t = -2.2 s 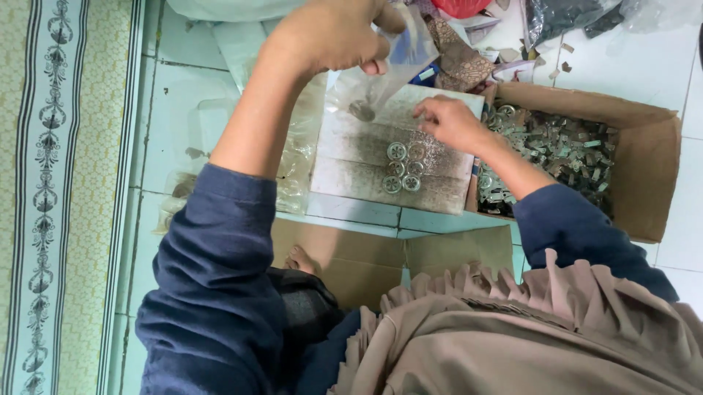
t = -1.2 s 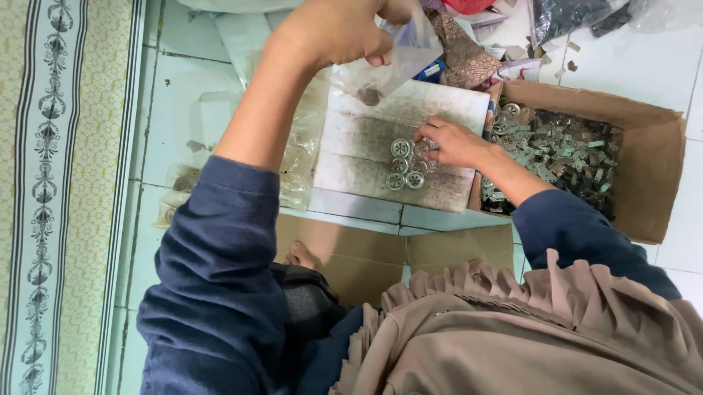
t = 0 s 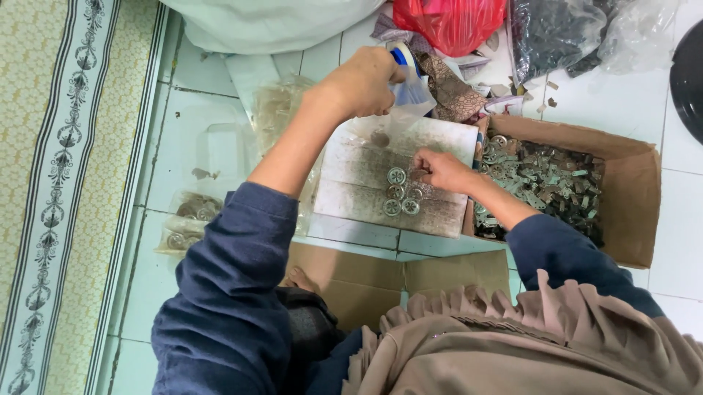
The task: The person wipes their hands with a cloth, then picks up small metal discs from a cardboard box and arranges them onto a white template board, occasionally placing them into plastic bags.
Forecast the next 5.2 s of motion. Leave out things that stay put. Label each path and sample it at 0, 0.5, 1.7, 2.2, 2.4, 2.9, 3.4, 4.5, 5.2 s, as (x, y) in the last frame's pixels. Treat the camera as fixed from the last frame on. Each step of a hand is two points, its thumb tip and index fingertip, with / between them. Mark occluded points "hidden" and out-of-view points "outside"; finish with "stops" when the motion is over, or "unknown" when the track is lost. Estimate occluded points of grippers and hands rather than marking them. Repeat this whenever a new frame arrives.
small metal disc: (418, 174) (407, 70) hidden hidden hidden hidden hidden hidden hidden
small metal disc: (397, 176) (397, 176) (431, 112) (356, 116) (360, 116) hidden hidden hidden hidden
small metal disc: (397, 192) (397, 192) (397, 192) (397, 192) (397, 192) (397, 190) (432, 73) hidden hidden
small metal disc: (392, 207) (392, 207) (392, 207) (392, 207) (392, 207) (392, 207) (392, 207) (397, 203) (400, 90)
left hand: (372, 100)/(406, 90) (374, 102)/(396, 76) (350, 93)/(379, 83) (363, 101)/(382, 68) (373, 95)/(403, 70) (368, 94)/(385, 85) (371, 105)/(392, 75) (371, 93)/(380, 88) (369, 104)/(388, 71)
right hand: (422, 178)/(416, 167) (422, 70)/(410, 58) (438, 117)/(436, 111) (426, 80)/(421, 73) (407, 156)/(401, 151) (396, 197)/(393, 187) (440, 77)/(438, 71) (394, 211)/(393, 193) (429, 66)/(426, 55)

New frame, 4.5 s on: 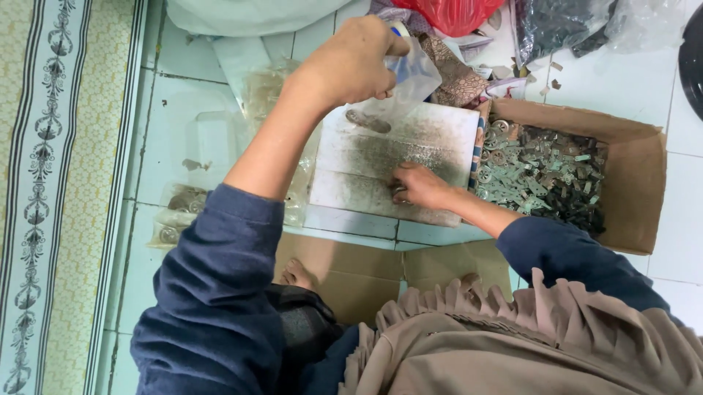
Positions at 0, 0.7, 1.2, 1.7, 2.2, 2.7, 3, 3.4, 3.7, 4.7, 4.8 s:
clear plastic bag: (398, 93) (391, 90) (391, 79) (379, 90) (399, 99) (390, 96) (389, 91) (396, 92) (398, 87) (383, 62) (388, 58)
small metal disc: (398, 192) (403, 74) hidden hidden hidden hidden hidden hidden hidden hidden hidden
small metal disc: (411, 196) (411, 196) (411, 196) (411, 190) (456, 94) (361, 121) hidden hidden hidden hidden hidden
small metal disc: (416, 181) (416, 181) (416, 181) (416, 181) (416, 181) (416, 181) (415, 178) (418, 160) (461, 45) hidden hidden
left hand: (370, 78)/(380, 73) (368, 89)/(388, 53) (373, 68)/(407, 62) (365, 82)/(387, 60) (376, 103)/(399, 66) (368, 95)/(391, 58) (369, 89)/(383, 68) (370, 85)/(395, 63) (374, 90)/(387, 76) (349, 12)/(345, 21) (323, 22)/(330, 27)
right hand: (394, 201)/(393, 182) (433, 47)/(429, 35) (411, 195)/(402, 172) (413, 196)/(411, 187) (454, 97)/(448, 86) (440, 81)/(432, 76) (413, 191)/(409, 168) (418, 163)/(419, 159) (456, 52)/(467, 44) (395, 76)/(394, 76) (403, 60)/(403, 61)

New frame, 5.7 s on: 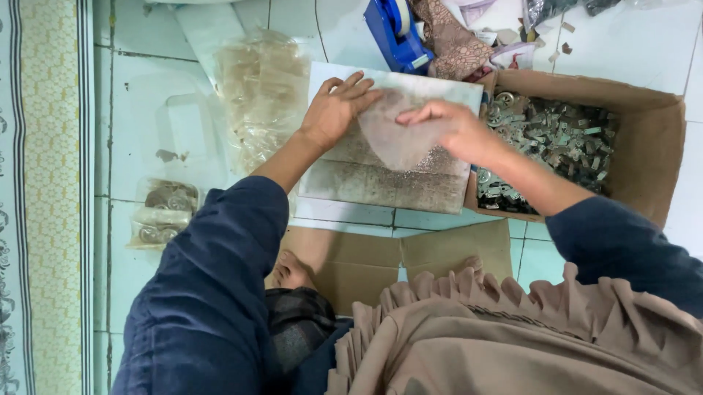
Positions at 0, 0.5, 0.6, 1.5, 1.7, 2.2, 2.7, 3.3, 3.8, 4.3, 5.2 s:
clear plastic bag: (398, 129) (382, 162) (381, 163) (379, 156) (380, 152) (384, 155) (382, 135) (384, 132) (384, 131) stops
left hand: (357, 109)/(382, 94) (362, 153)/(383, 140) (359, 157)/(381, 144) (360, 198)/(377, 174) (372, 191)/(379, 158) (373, 186)/(382, 147) (373, 171)/(373, 167) (361, 146)/(358, 162) (361, 147)/(357, 164) (363, 147)/(358, 161) (381, 178)/(391, 140)
right hand: (417, 131)/(412, 131) (398, 184)/(386, 160) (397, 185)/(384, 156) (403, 190)/(387, 175) (396, 187)/(386, 157) (391, 192)/(384, 148) (402, 166)/(402, 165) (396, 159)/(405, 163) (399, 170)/(406, 166) (402, 171)/(417, 171) (403, 155)/(422, 157)

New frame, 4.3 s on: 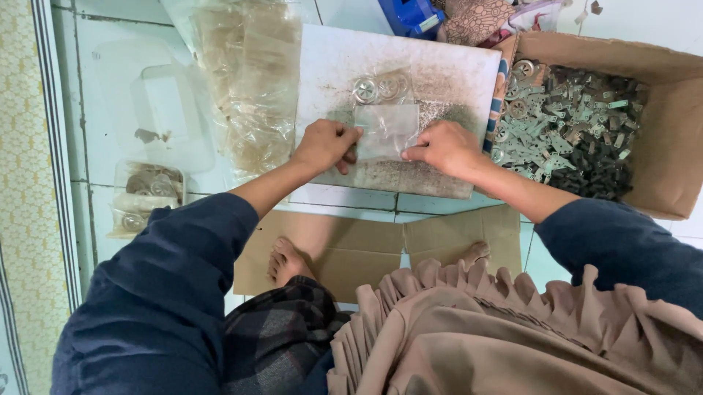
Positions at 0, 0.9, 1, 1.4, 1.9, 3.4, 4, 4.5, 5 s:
clear plastic bag: (384, 115) (387, 111) (386, 111) (381, 108) (380, 108) (383, 100) stops
left hand: (360, 133)/(354, 148) (379, 166)/(391, 125) (380, 166)/(391, 125) (375, 163)/(387, 133) (375, 154)/(380, 138) (366, 134)/(375, 121) (361, 129)/(354, 128) (350, 120)/(338, 116) (362, 130)/(369, 113)
right hand: (402, 159)/(419, 158) (404, 141)/(425, 144) (409, 140)/(418, 128) (394, 174)/(391, 121) (397, 157)/(394, 123) (404, 126)/(397, 116) (403, 120)/(408, 119) (406, 113)/(414, 107) (399, 124)/(401, 110)

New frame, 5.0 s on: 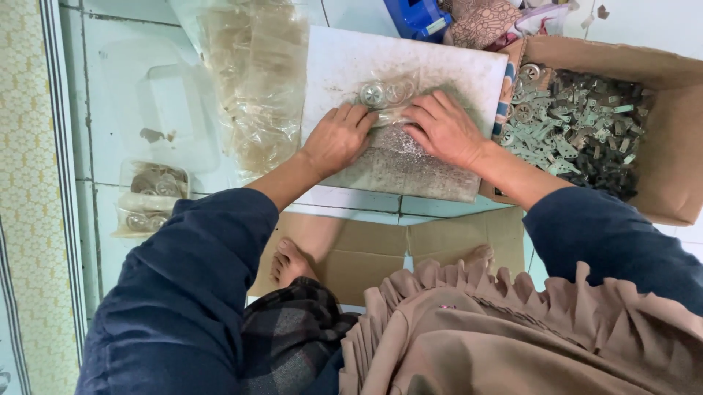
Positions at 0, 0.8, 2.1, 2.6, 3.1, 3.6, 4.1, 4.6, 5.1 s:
clear plastic bag: (388, 101) (388, 95) (388, 94) (388, 92) (387, 91) (379, 96) (376, 95) (346, 107) (179, 176)
strip of clear tape: hidden hidden hidden (434, 34) (445, 23) (391, 101) (384, 104) hidden hidden
left hand: (366, 132)/(373, 115) (365, 110)/(377, 110) (352, 109)/(386, 107) (355, 110)/(385, 106) (354, 110)/(385, 107) (356, 114)/(382, 108) (351, 117)/(376, 110) (341, 124)/(312, 78) (178, 185)/(166, 159)
right hand: (403, 126)/(405, 113) (409, 106)/(422, 99) (442, 14)/(443, 15) (434, 35)/(449, 39) (446, 26)/(444, 26) (397, 102)/(399, 95) (387, 108)/(392, 66) (353, 116)/(359, 96) (193, 178)/(179, 161)

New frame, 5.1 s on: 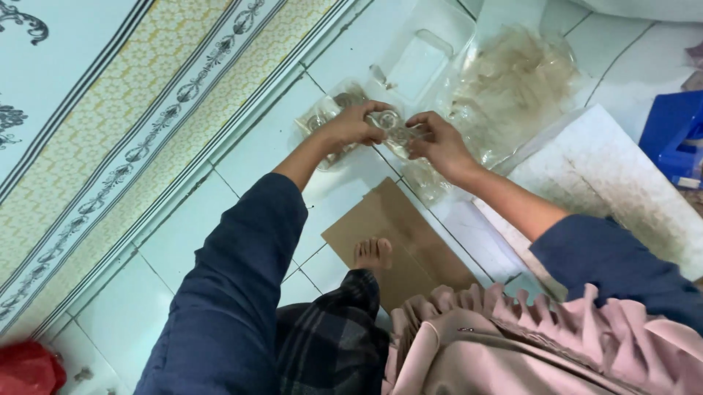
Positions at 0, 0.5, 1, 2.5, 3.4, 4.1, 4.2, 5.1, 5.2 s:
clear plastic bag: (395, 129) (356, 125) stops
left hand: (389, 135)/(392, 108) (349, 92)/(357, 75) (670, 118)/outside outside outside outside outside (670, 272)/(666, 274) (678, 279)/(673, 281)
right hand: (411, 141)/(411, 120) (388, 133)/(382, 115) (677, 157)/(682, 143) outside outside (702, 308)/(700, 299) (684, 298)/(682, 294) (670, 297)/(678, 294) (676, 303)/(682, 299)

